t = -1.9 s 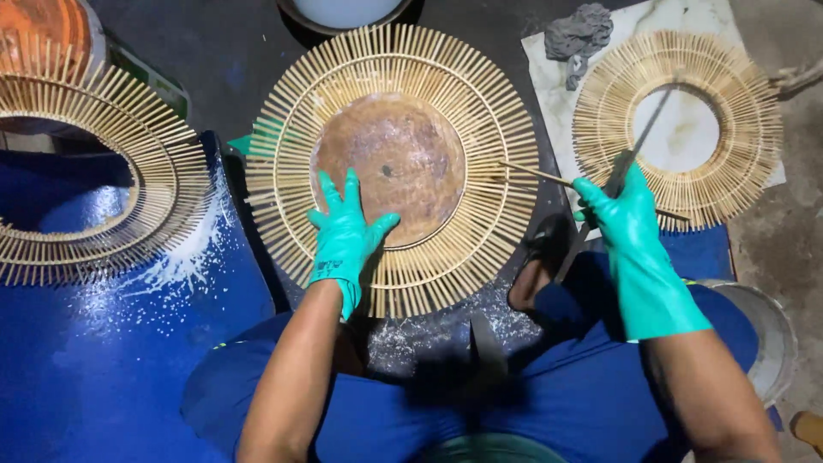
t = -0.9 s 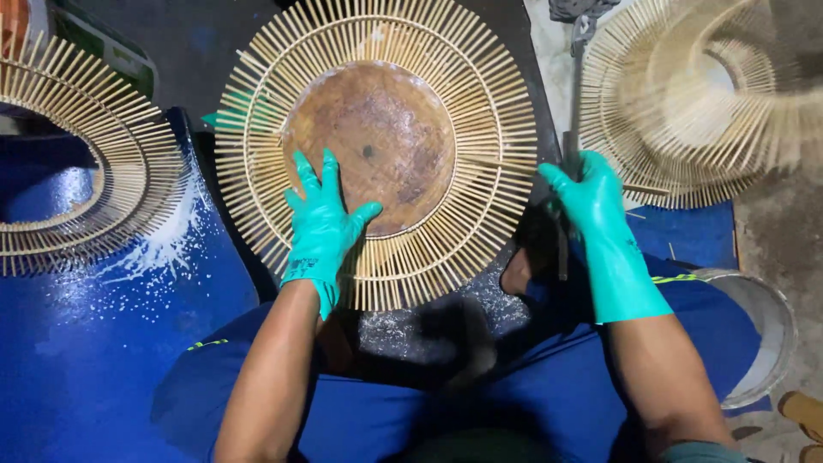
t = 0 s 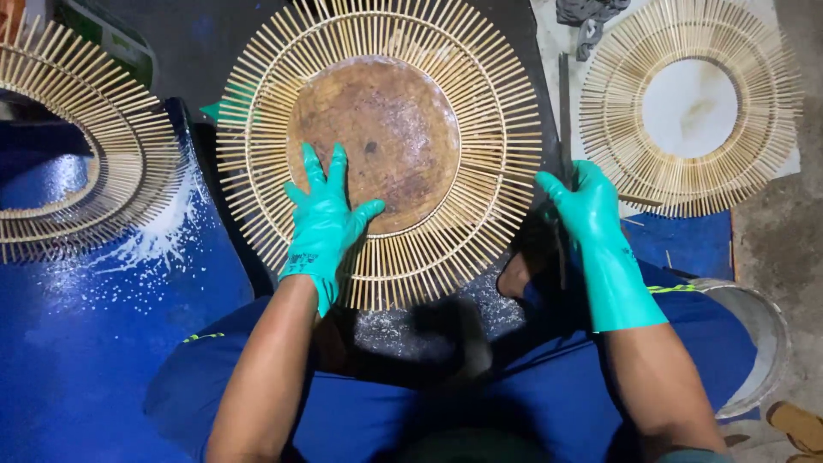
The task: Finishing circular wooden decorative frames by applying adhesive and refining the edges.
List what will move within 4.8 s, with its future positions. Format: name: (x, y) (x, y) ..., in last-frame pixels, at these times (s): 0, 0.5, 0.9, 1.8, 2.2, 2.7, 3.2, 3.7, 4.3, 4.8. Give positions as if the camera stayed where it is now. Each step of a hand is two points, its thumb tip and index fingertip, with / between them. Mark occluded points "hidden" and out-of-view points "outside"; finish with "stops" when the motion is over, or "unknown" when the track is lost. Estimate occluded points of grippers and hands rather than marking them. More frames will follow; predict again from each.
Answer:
long dark metal blade: (564, 167) (583, 164) (561, 178) (580, 310) (592, 319) (596, 303) (603, 305) (590, 191) (621, 181) (634, 215)
thin wooden glue stick: (553, 184) (574, 182) (554, 192) (489, 267) (509, 264) (537, 252) (532, 264) (565, 209) (549, 188) (521, 217)
left hand: (381, 211)/(338, 148) (372, 210)/(344, 151) (379, 216)/(342, 149) (377, 217)/(341, 153) (369, 218)/(343, 156) (375, 221)/(346, 167) (373, 220)/(340, 158) stops
right hand: (539, 180)/(552, 180) (555, 172)/(565, 178) (536, 184)/(546, 187) (492, 274)/(485, 261) (521, 266)/(516, 252) (530, 273)/(524, 245) (519, 271)/(520, 258) (550, 203)/(558, 211) (568, 193)/(563, 202) (537, 215)/(536, 212)

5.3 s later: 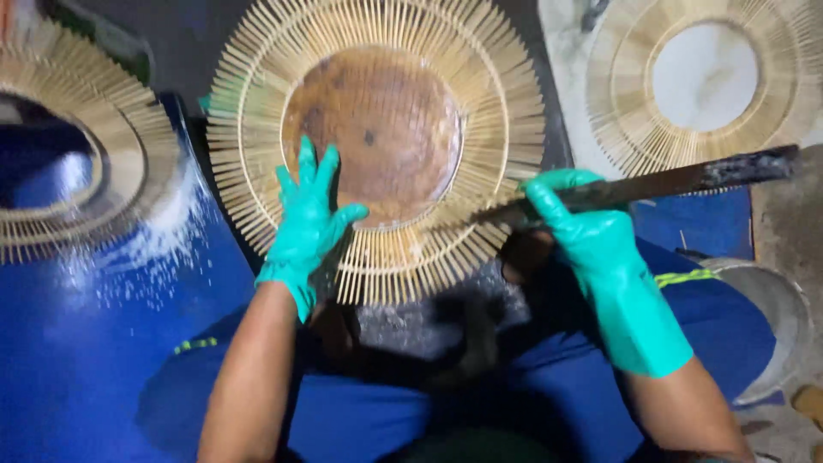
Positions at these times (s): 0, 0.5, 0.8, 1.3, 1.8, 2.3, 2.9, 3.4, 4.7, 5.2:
long dark metal blade: (637, 188) (613, 155) (578, 160) (638, 164) (628, 139) (578, 152) (570, 160) (596, 146) (584, 155) (575, 240)
thin wooden glue stick: (514, 210) (584, 175) (557, 181) (560, 159) (564, 155) (549, 176) (551, 183) (569, 174) (558, 170) (556, 223)
left hand: (362, 209)/(329, 143) (367, 209)/(324, 148) (366, 209)/(323, 147) (368, 208)/(324, 147) (354, 206)/(325, 151) (364, 208)/(322, 144) (360, 205)/(322, 140) (362, 199)/(305, 145) (373, 203)/(319, 136) (373, 202)/(326, 137)
right hand: (535, 194)/(538, 190) (564, 169)/(574, 182) (537, 177)/(547, 185) (570, 161)/(565, 166) (568, 154)/(576, 161) (537, 170)/(548, 170) (536, 175)/(546, 169) (553, 167)/(568, 173) (546, 169)/(563, 175) (569, 213)/(561, 195)

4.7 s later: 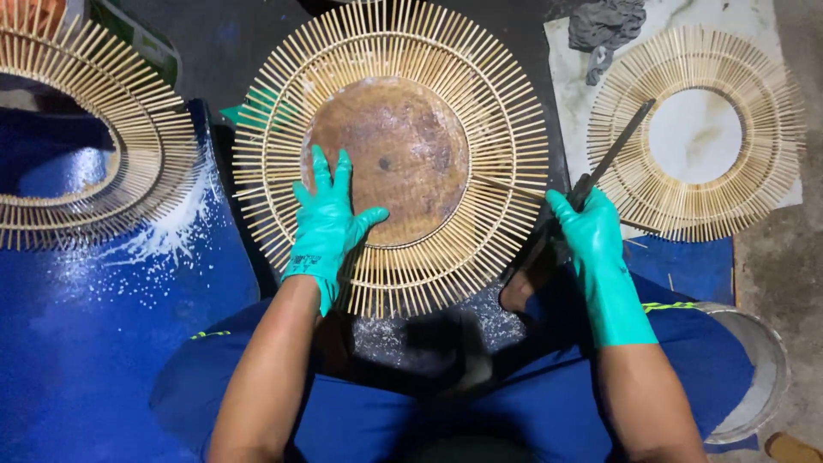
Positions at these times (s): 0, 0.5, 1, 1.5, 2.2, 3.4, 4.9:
long dark metal blade: (584, 188) (575, 264) (529, 318) (513, 310) (511, 310) (554, 225) (560, 227)
thin wooden glue stick: (559, 199) (557, 248) (515, 293) (505, 285) (507, 293) (542, 233) (558, 233)
left hand: (386, 217)/(342, 151) (385, 216)/(347, 152) (384, 214)/(346, 150) (391, 217)/(352, 162) (388, 219)/(360, 157) (390, 225)/(363, 165) (389, 228)/(356, 173)
right hand: (549, 198)/(564, 204) (571, 238)/(562, 223) (519, 279)/(504, 267) (516, 277)/(503, 265) (508, 274)/(491, 275) (532, 228)/(574, 200) (539, 222)/(545, 218)

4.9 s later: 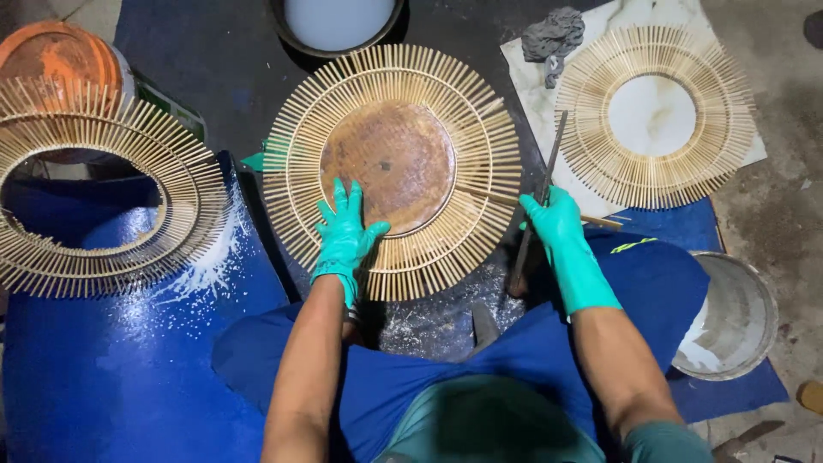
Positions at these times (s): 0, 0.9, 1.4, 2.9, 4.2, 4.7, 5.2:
long dark metal blade: (540, 202) (567, 225) (563, 223) (554, 210) (709, 309) (700, 310) (592, 230)
thin wooden glue stick: (540, 207) (537, 216) (535, 216) (533, 209) (734, 330) (719, 304) (709, 313)
left hand: (389, 230)/(354, 186) (378, 228)/(354, 192) (386, 234)/(345, 193) (384, 229)/(336, 185) (322, 230)/(279, 218) (314, 250)/(309, 267) (303, 242)/(315, 238)
right hand: (520, 200)/(526, 197) (514, 216)/(519, 202) (512, 216)/(518, 204) (541, 197)/(534, 208) (727, 287)/(724, 290) (715, 293)/(715, 295) unknown

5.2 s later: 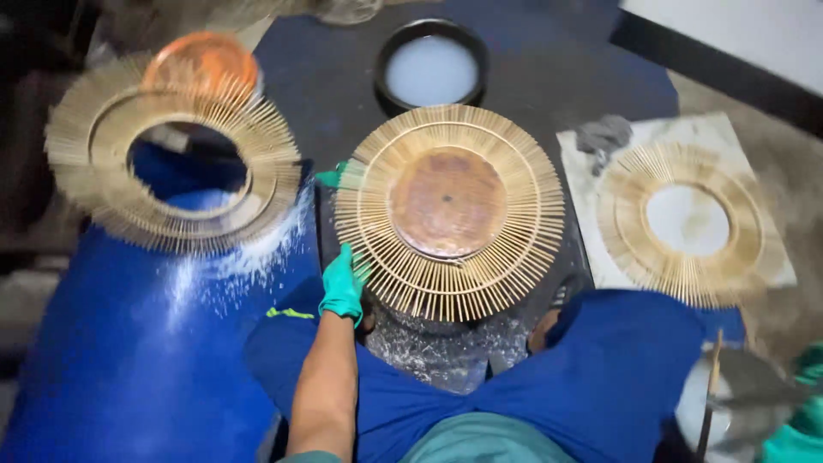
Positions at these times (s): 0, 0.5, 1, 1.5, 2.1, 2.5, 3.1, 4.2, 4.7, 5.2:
bamboo sunburst frame on a wooden disc: (449, 207) (438, 206) (456, 209) (472, 195) (561, 187) (584, 187) (431, 220) (428, 206) stops
long dark metal blade: (612, 294) (513, 189) (515, 196) hidden hidden hidden (620, 234) (502, 228) (551, 300) (559, 306)
left hand: (346, 246)/(356, 247) (338, 248)/(358, 245) (347, 249)/(374, 239) (402, 226)/(421, 217) (551, 180)/(540, 160) (566, 170)/(548, 155) (441, 218)/(431, 205) (437, 262)/(400, 211) (439, 241)/(397, 198) (431, 247)/(402, 195)

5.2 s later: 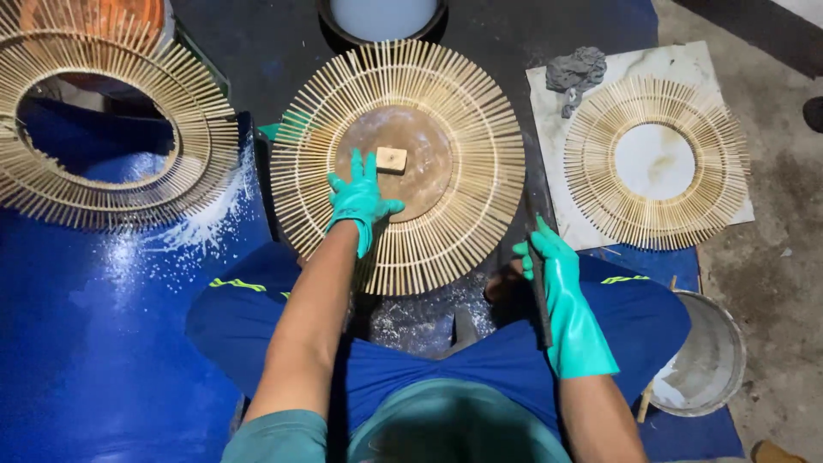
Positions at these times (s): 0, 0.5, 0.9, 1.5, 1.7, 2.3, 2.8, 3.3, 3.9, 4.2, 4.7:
long dark metal blade: (536, 268) (528, 264) (532, 266) (532, 256) (531, 258) (533, 259) (535, 250) (541, 251) (517, 276) (520, 273) (525, 265)
left hand: (402, 212)/(367, 153) (412, 199)/(362, 155) (406, 203)/(364, 153) (399, 203)/(368, 153) (395, 202)/(369, 153) (407, 200)/(374, 151) (404, 199)/(374, 149) (403, 196)/(370, 152) (410, 189)/(367, 152) (405, 193)/(372, 153) (410, 198)/(374, 151)
right hand: (535, 238)/(537, 220) (529, 235)/(533, 216) (531, 234)/(536, 215) (530, 228)/(536, 210) (529, 230)/(534, 212) (536, 228)/(541, 210) (531, 228)/(536, 210) (537, 226)/(540, 208) (519, 244)/(518, 231) (526, 241)/(532, 227) (525, 237)/(532, 220)

